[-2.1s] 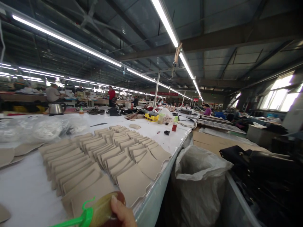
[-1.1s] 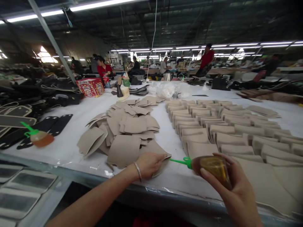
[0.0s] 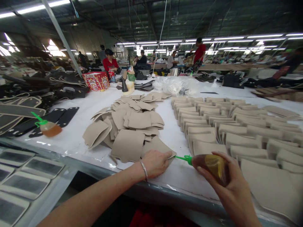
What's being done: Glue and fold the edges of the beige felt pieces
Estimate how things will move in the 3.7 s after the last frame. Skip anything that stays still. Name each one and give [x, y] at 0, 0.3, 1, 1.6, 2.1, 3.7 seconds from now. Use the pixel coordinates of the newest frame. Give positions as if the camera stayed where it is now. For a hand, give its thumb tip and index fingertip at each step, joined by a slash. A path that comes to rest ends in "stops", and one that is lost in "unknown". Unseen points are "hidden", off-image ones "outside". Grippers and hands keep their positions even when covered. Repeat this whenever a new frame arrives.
glue squeeze bottle with green nozzle: [209, 167] [208, 171] [210, 173] [207, 174] [204, 185] [234, 186]
right hand: [201, 167]/[212, 154] [202, 168]/[211, 157] [202, 171]/[213, 159] [202, 176]/[211, 164] [199, 183]/[207, 171] [236, 181]/[226, 172]

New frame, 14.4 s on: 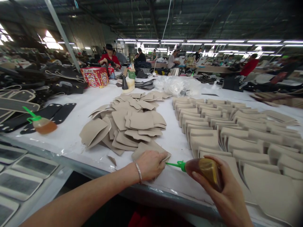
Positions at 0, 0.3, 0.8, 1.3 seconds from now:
glue squeeze bottle with green nozzle: [204, 172] [202, 176] [202, 178] [198, 187]
right hand: [196, 169]/[205, 157] [195, 170]/[203, 159] [195, 179]/[202, 167] [194, 184]/[201, 171]

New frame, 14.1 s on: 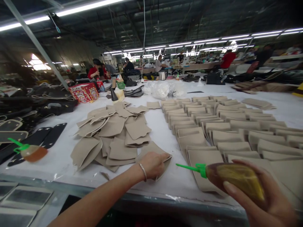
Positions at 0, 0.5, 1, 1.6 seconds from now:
glue squeeze bottle with green nozzle: [233, 181] [201, 165] [201, 162] [199, 165]
right hand: [219, 181]/[230, 163] [192, 166]/[202, 152] [192, 162]/[202, 151] [192, 163]/[199, 153]

